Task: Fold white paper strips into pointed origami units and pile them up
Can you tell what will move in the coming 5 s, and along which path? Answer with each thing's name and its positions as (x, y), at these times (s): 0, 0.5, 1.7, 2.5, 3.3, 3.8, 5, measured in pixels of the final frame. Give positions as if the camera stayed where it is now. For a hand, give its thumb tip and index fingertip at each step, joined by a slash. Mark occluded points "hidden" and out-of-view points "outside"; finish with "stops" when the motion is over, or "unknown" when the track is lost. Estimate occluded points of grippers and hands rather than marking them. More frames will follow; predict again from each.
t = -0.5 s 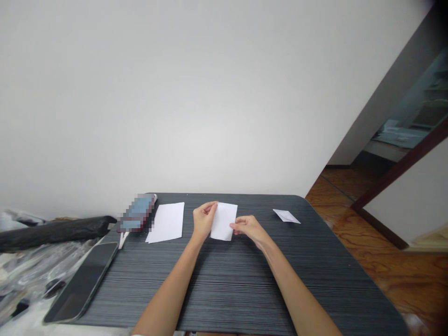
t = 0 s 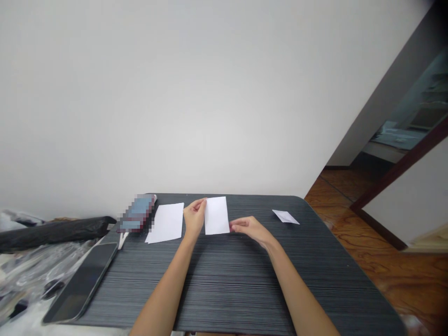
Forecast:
white folded paper: (217, 216) (225, 223) (234, 219) (236, 208) (236, 221) (234, 223) (246, 219)
left hand: (207, 201)/(207, 199) (220, 208)/(222, 206) (226, 215)/(230, 211) (229, 214)/(228, 205) (229, 215)/(231, 213) (229, 215)/(230, 216) (247, 238)/(242, 238)
right hand: (232, 229)/(228, 226) (231, 222)/(226, 226) (241, 215)/(237, 211) (245, 210)/(246, 205) (241, 213)/(245, 215) (240, 214)/(237, 213) (253, 207)/(251, 207)

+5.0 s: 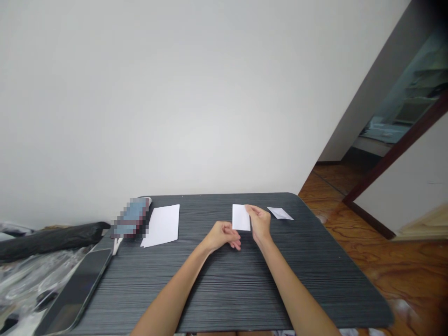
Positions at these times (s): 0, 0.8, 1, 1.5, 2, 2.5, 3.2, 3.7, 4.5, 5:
white folded paper: (241, 217) (232, 224) (232, 224) (231, 220) (230, 220) (231, 220) (231, 221) (231, 221) (227, 212) (231, 213)
left hand: (242, 236)/(237, 237) (226, 216)/(227, 220) (226, 216)/(227, 220) (225, 215)/(227, 218) (221, 212)/(225, 219) (221, 211)/(225, 221) (223, 213)/(225, 223) (227, 217)/(227, 224) (222, 215)/(226, 214) (225, 218)/(231, 218)
right hand: (246, 206)/(245, 206) (235, 214)/(230, 210) (233, 214)/(232, 212) (230, 218)/(224, 214) (230, 221)/(224, 218) (231, 221)/(224, 219) (233, 220)/(223, 221) (229, 219)/(232, 199) (233, 217)/(229, 216) (233, 216)/(235, 220)

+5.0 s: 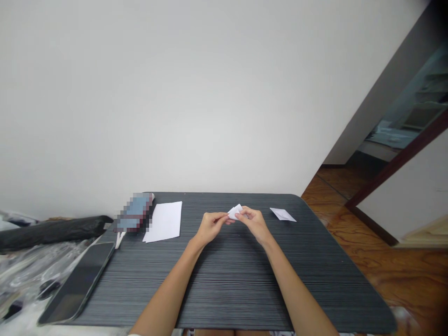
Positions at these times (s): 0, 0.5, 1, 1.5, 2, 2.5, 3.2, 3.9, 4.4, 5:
white folded paper: (234, 212) (236, 214) (236, 215) (234, 213) (237, 212) (236, 210) (225, 236) (229, 235) (229, 234) (227, 233)
left hand: (229, 217)/(235, 217) (230, 217)/(234, 213) (232, 218)/(230, 207) (228, 217)/(230, 208) (229, 222)/(232, 207) (226, 220)/(231, 216) (211, 236)/(223, 234) (227, 244)/(230, 240) (228, 242)/(229, 239) (228, 244)/(231, 234)
right hand: (236, 215)/(238, 219) (237, 213)/(242, 218) (234, 218)/(240, 202) (236, 216)/(239, 202) (232, 219)/(233, 205) (234, 216)/(229, 208) (245, 238)/(224, 227) (231, 246)/(224, 232) (231, 243)/(225, 232) (231, 241)/(224, 235)

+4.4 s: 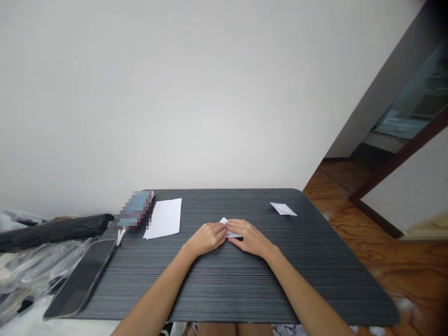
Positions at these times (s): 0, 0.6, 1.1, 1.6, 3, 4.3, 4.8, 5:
white folded paper: (228, 230) (226, 228) (227, 228) (226, 228) (228, 228) (229, 220) (230, 224) (228, 219)
left hand: (227, 237)/(228, 234) (227, 239)/(230, 230) (226, 236)/(229, 233) (224, 233)/(229, 231) (206, 231)/(214, 228) (227, 223)/(224, 218) (226, 226)/(225, 228) (221, 220)/(223, 221)
right hand: (230, 239)/(224, 228) (230, 236)/(223, 231) (230, 235)/(223, 233) (232, 231)/(226, 232) (246, 237)/(235, 230) (234, 223)/(235, 218) (237, 224)/(237, 228) (237, 219)/(237, 224)

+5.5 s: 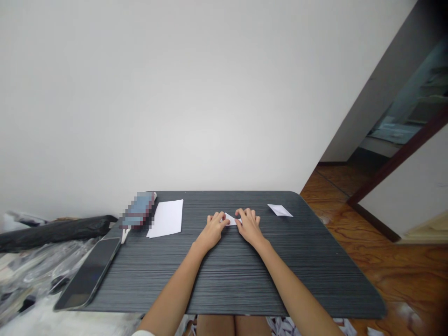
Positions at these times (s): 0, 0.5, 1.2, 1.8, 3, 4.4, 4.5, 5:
white folded paper: (230, 220) (229, 220) (221, 218) (227, 209) (227, 221) (229, 222) stops
left hand: (220, 225)/(230, 224) (215, 232)/(224, 228) (209, 221)/(213, 222) (213, 214)/(216, 212) (218, 219)/(219, 219) (217, 219)/(220, 217) (218, 220)/(221, 218) (221, 222)/(224, 222)
right hand: (238, 220)/(237, 216) (243, 219)/(240, 215) (229, 223)/(231, 219) (233, 213)/(232, 213) (238, 212)/(235, 213) (240, 218)/(238, 217) stops

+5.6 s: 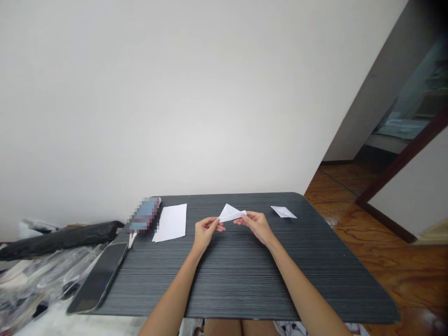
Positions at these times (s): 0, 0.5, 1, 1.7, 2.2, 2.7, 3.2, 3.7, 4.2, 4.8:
white folded paper: (230, 214) (230, 214) (229, 214) (229, 223) (228, 228) (229, 226) (229, 227) (228, 232) (232, 223) (231, 216)
left hand: (220, 219)/(222, 221) (220, 220)/(222, 220) (219, 220)/(220, 218) (220, 229)/(220, 232) (217, 236)/(219, 235) (219, 235)/(220, 241) (217, 247)/(225, 238) (214, 240)/(222, 230) (236, 228)/(234, 217) (235, 218)/(234, 209)
right hand: (242, 216)/(237, 215) (244, 213)/(242, 209) (242, 215)/(242, 218) (242, 224)/(240, 229) (240, 232)/(239, 231) (241, 232)/(239, 231) (240, 234)/(239, 236) (240, 234)/(239, 236) (245, 227)/(243, 219) (233, 214)/(228, 216)

